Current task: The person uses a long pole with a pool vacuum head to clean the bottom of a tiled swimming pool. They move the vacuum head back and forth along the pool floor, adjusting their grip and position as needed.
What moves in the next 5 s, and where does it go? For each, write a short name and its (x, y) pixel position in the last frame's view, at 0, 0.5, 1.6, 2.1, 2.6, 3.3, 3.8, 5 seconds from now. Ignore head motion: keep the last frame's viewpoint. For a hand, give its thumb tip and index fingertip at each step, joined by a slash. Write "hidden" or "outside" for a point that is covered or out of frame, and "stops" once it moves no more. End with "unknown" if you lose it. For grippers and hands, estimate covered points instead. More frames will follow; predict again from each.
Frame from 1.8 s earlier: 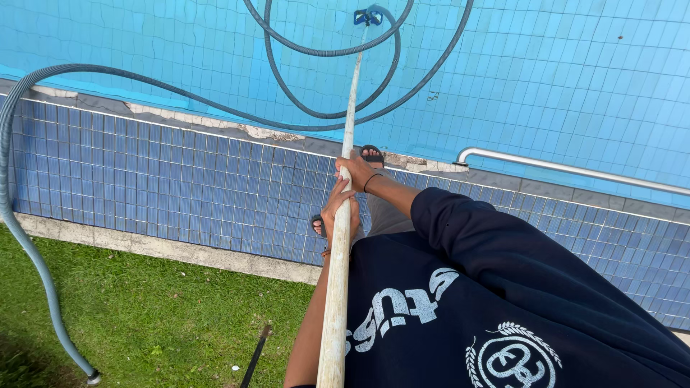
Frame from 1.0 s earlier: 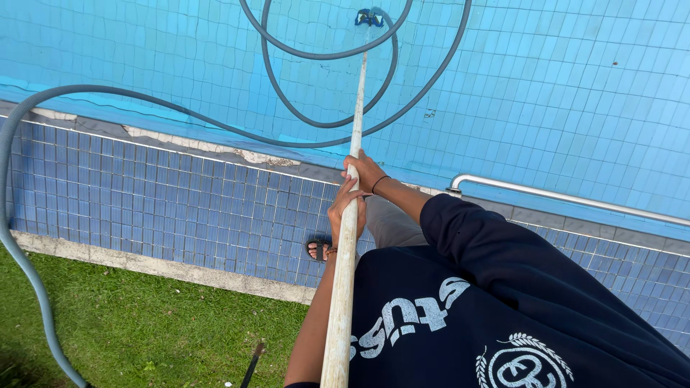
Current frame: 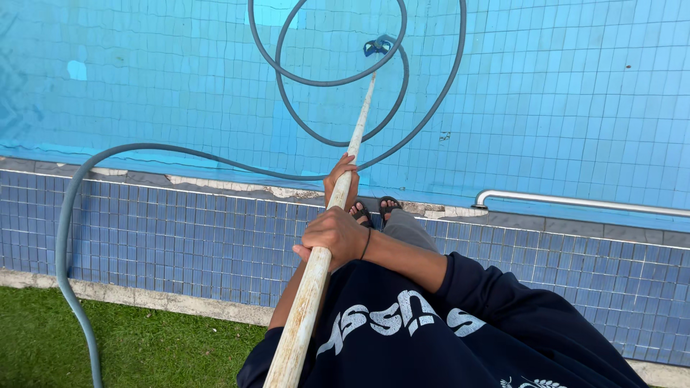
long white pole with pool vacuum head: (339, 199) (327, 190) (311, 232) (311, 221) (310, 210) (316, 193) (319, 187) (328, 186)
left hand: (358, 166)/(358, 159) (350, 162)/(348, 160) (258, 333)/(307, 290) (304, 280)/(299, 287) (314, 253)/(306, 264) (311, 236)/(315, 240) (319, 220)/(322, 225) (342, 203)/(333, 210)
right hand: (296, 249)/(327, 250) (290, 223)/(313, 231) (296, 207)/(321, 215) (296, 199)/(320, 206) (329, 214)/(304, 189) (293, 293)/(265, 231) (301, 269)/(274, 219) (253, 300)/(300, 294)

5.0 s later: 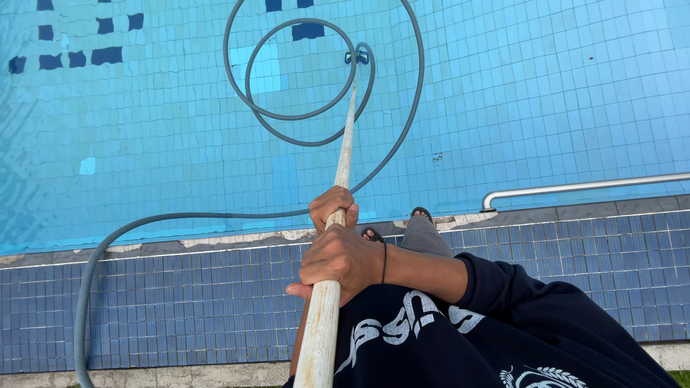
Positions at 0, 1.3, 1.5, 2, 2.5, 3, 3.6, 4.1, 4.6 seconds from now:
long white pole with pool vacuum head: (342, 181) (342, 180) (341, 180) (337, 180) (336, 170) (340, 172) (349, 174) (361, 169) (364, 162)
left hand: (357, 201)/(350, 209) (306, 226)/(294, 180) (257, 329)/(275, 259) (339, 358)/(326, 357) (317, 342)/(323, 341) (348, 323)/(340, 327) (371, 279)/(359, 294) (391, 258)/(376, 270) (392, 221)/(380, 237)
right hand: (292, 295)/(336, 283) (303, 237)/(335, 237) (301, 233)/(333, 234) (300, 228)/(332, 230) (302, 219)/(333, 215) (310, 232)/(334, 223) (319, 235)/(341, 224) (331, 213)/(355, 211) (340, 207)/(354, 202)

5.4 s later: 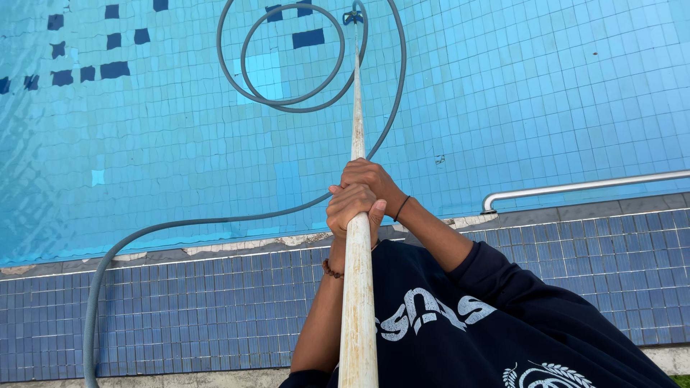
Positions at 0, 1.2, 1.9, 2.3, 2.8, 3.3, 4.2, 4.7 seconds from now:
long white pole with pool vacuum head: (358, 154) (394, 162) (391, 174) (394, 171) (387, 168) (392, 165) (413, 169) (410, 155)
left hand: (385, 196)/(374, 216) (447, 241)/(428, 254) (430, 214)/(415, 233) (445, 216)/(424, 233) (430, 227)/(419, 244) (433, 206)/(420, 224) (478, 210)/(453, 221) (495, 247)/(468, 261)
right hand: (335, 191)/(354, 194) (358, 153)/(380, 159) (356, 175)/(383, 178) (359, 164)/(385, 167) (354, 169)/(377, 163) (382, 164)/(374, 146) (397, 132)/(394, 143) (398, 121)/(388, 136)

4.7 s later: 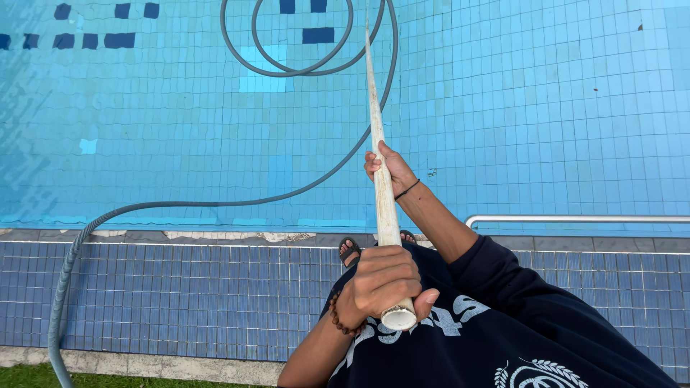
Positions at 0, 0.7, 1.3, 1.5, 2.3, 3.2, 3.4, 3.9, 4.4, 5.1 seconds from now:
long white pole with pool vacuum head: (383, 178) (385, 145) (378, 136) (375, 132) (358, 108) (374, 93) (379, 91) (395, 87) (401, 83) (397, 128)
left hand: (436, 283)/(410, 292) (434, 257)/(414, 267) (423, 234)/(399, 242) (417, 229)/(393, 235) (371, 188)/(362, 197) (392, 175)/(385, 183) (399, 171)/(393, 178) (411, 170)/(406, 174) (413, 172)/(406, 176) (416, 189)/(410, 193)
right hand: (382, 139)/(371, 152) (383, 152)/(380, 163) (377, 150)/(375, 159) (376, 153)/(374, 161) (349, 143)/(348, 151) (352, 120)/(367, 138) (358, 114)/(374, 134) (369, 109)/(387, 128) (373, 103)/(390, 125) (374, 114)/(392, 137)

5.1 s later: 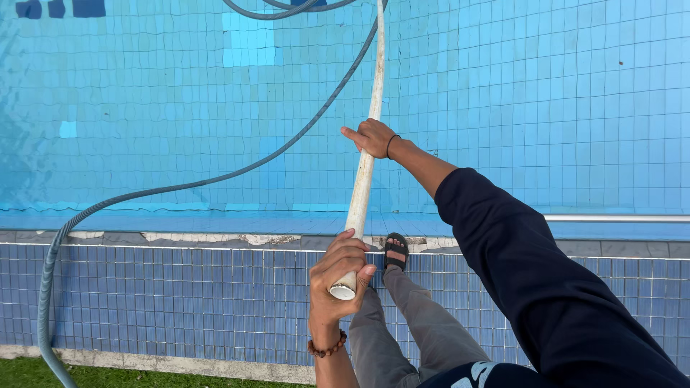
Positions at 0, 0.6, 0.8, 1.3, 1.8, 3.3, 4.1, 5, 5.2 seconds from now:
long white pole with pool vacuum head: (367, 160) (377, 138) (377, 145) (377, 171) (374, 191) (394, 264) (409, 311) (426, 353) (424, 343)
left hand: (379, 264)/(370, 270) (373, 305)/(364, 313) (373, 321)/(364, 329) (369, 362)/(359, 369) outside outside outside outside outside
right hand: (345, 130)/(368, 155) (341, 149)/(367, 173) (341, 156)/(368, 181) (337, 176)/(364, 199) (333, 190)/(361, 212) (345, 233)/(372, 248) (362, 255)/(374, 279) (412, 281)/(391, 259) (398, 265)/(390, 251)

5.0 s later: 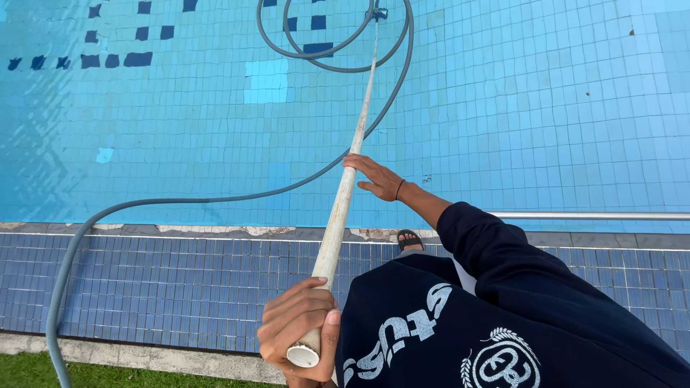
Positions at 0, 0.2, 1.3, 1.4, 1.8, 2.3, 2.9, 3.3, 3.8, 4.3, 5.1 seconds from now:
long white pole with pool vacuum head: (347, 181) (349, 182) (355, 184) (355, 185) (360, 182) (366, 174) (368, 187) (370, 193) (377, 199) (379, 203) (383, 207)
left hand: (336, 304)/(336, 319) (344, 307)/(340, 330) (347, 340)/(339, 346) (349, 342)/(342, 347) (370, 281)/(362, 283) (388, 211)/(382, 220) (392, 203)/(386, 213) (395, 211)/(388, 222) (399, 225)/(392, 237) (403, 240)/(397, 253) (375, 255)/(354, 206)
right hand: (361, 187)/(344, 167) (354, 183)/(346, 168) (341, 177)/(362, 178) (342, 178)/(363, 179) (343, 177)/(365, 178) (345, 178)/(367, 180) (350, 196)/(367, 192) (353, 197)/(369, 193) (360, 198)/(376, 195) (361, 200)/(377, 198) (363, 204)/(383, 204)

